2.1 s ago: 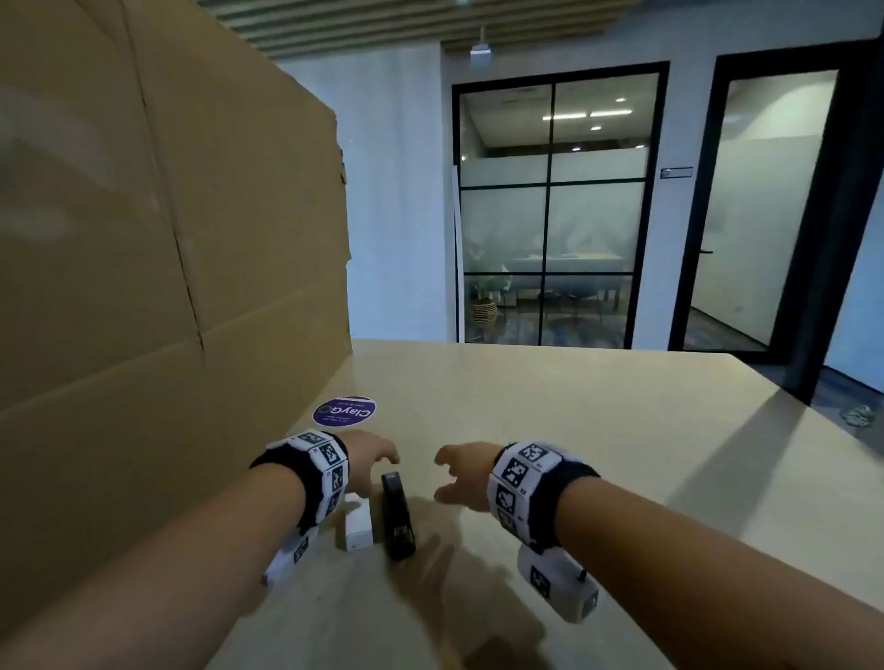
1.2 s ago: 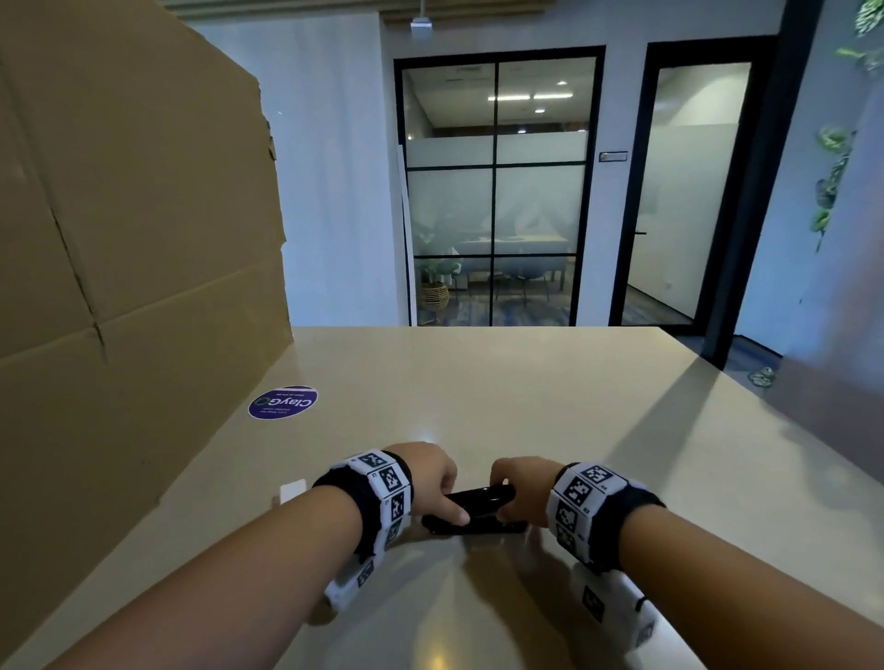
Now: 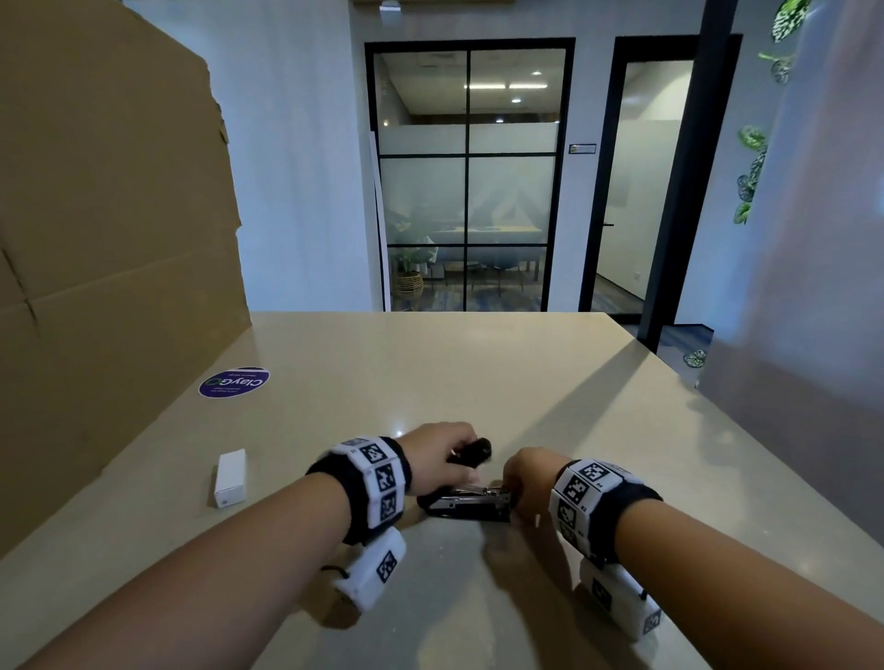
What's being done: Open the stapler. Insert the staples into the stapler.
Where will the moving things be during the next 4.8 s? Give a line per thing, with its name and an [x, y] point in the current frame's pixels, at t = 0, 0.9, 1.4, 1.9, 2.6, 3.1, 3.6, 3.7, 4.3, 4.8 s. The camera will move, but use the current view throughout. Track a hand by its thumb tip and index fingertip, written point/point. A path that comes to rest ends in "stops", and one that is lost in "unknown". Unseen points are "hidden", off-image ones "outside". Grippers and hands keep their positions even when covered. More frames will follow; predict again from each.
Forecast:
black stapler: [467, 497] [431, 506] [426, 506] [425, 506] [433, 505] stops
small white staple box: [231, 478] [231, 478] [234, 483] [309, 453] [455, 438] [457, 445] [446, 426] [446, 427] [445, 413] [451, 417]
left hand: [481, 473]/[476, 455] [369, 510]/[378, 492] [251, 472]/[225, 464] [305, 463]/[296, 456] [446, 458]/[463, 435] [459, 465]/[464, 440] [459, 452]/[453, 421] [460, 454]/[452, 418] [468, 438]/[448, 413] [474, 451]/[458, 411]
right hand: [516, 521]/[513, 502] [517, 522]/[514, 503] [519, 521]/[511, 505] [519, 515]/[508, 493] [463, 447]/[464, 424] [468, 455]/[470, 434] [464, 439]/[462, 423] [466, 439]/[457, 422] [454, 416]/[452, 428] [466, 422]/[460, 397]

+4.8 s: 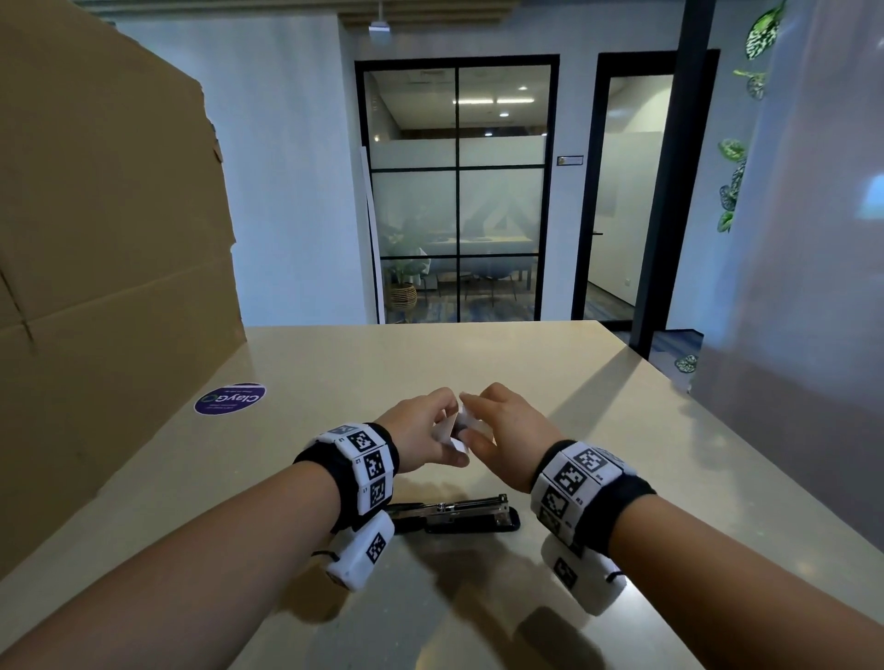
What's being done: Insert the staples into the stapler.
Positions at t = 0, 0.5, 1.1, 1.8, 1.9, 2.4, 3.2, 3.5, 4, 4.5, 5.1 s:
small white staple box: [449, 428] [445, 428] [449, 430] [445, 434] [444, 432] [447, 443] [454, 451] [447, 450] [455, 458] stops
strip of metal staples: hidden hidden hidden hidden hidden hidden [460, 430] [465, 412] hidden hidden hidden
left hand: [472, 462]/[456, 423] [471, 460]/[454, 422] [467, 458]/[446, 426] [455, 459]/[455, 429] [453, 457]/[452, 428] [456, 466]/[447, 441] [463, 463]/[465, 437] [463, 463]/[451, 439] [461, 458]/[448, 444] [456, 457]/[447, 438] [456, 458]/[445, 424]
right hand: [463, 433]/[457, 409] [464, 425]/[452, 433] [466, 424]/[460, 432] [468, 429]/[454, 437] [464, 424]/[454, 430] [467, 436]/[457, 442] [472, 424]/[466, 427] [482, 405]/[472, 403] [499, 422]/[484, 431] [459, 436]/[460, 442] [455, 440]/[461, 442]

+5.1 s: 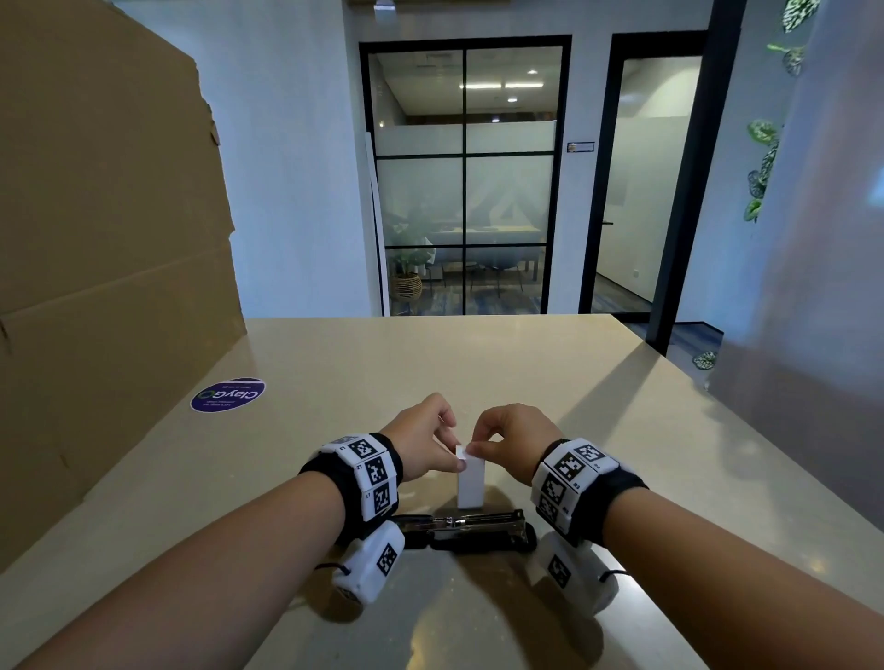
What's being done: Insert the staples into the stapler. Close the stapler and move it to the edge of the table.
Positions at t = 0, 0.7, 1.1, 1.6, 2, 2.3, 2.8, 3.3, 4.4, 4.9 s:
black stapler: [443, 532] [443, 532] [443, 532] [443, 532] [443, 532] [437, 534] [435, 534] [435, 535] [443, 524] [496, 526]
left hand: [467, 468]/[456, 431] [461, 469]/[458, 440] [457, 464]/[474, 427] [447, 477]/[442, 460] [433, 486]/[426, 463] [413, 540]/[413, 517] [409, 543]/[412, 520] [410, 541]/[413, 518] [405, 487]/[399, 468] [510, 523]/[506, 501]
right hand: [466, 448]/[473, 450] [471, 455]/[466, 457] [481, 479]/[477, 451] [492, 484]/[480, 479] [501, 437]/[506, 442] [496, 458]/[489, 457] [482, 512]/[470, 512] [479, 521]/[470, 514] [516, 531]/[519, 511] [549, 542]/[541, 524]

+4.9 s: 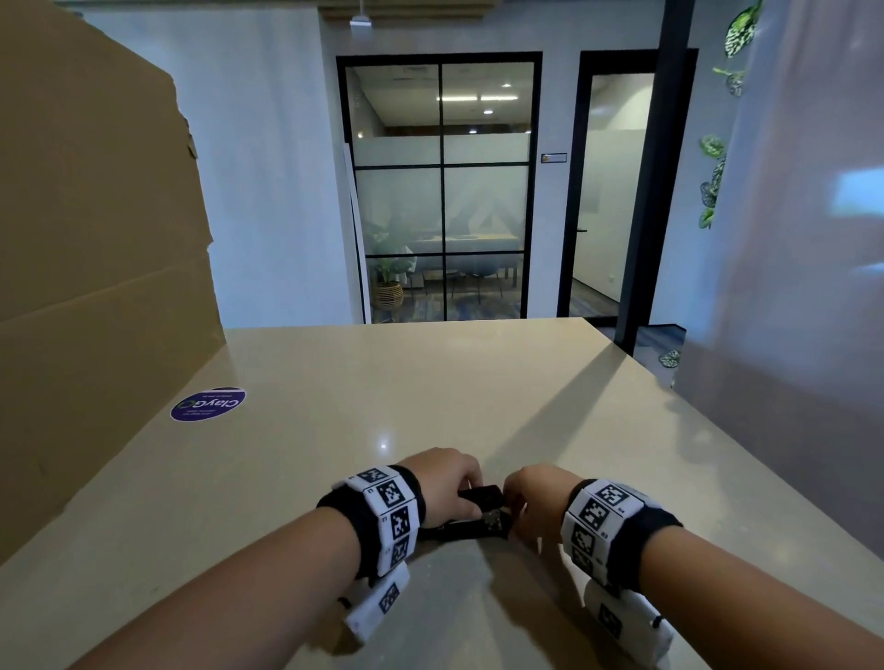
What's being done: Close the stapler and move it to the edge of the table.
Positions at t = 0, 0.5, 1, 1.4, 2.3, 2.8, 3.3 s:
black stapler: [470, 515] [477, 519] [458, 515] [458, 517] [358, 491] [263, 490] [230, 488]
small white staple box: [441, 481] [447, 480] [453, 479] [460, 480] [270, 504] [199, 517] [189, 513]
left hand: [481, 510]/[478, 491] [481, 514]/[477, 496] [447, 473]/[451, 476] [457, 477]/[459, 475] [264, 491]/[267, 485] [191, 511]/[206, 493] [180, 506]/[182, 492]
right hand: [519, 527]/[512, 512] [529, 539]/[519, 522] [515, 530]/[504, 499] [494, 509]/[470, 493] [371, 484]/[354, 469] [272, 490]/[256, 470] [238, 495]/[222, 468]

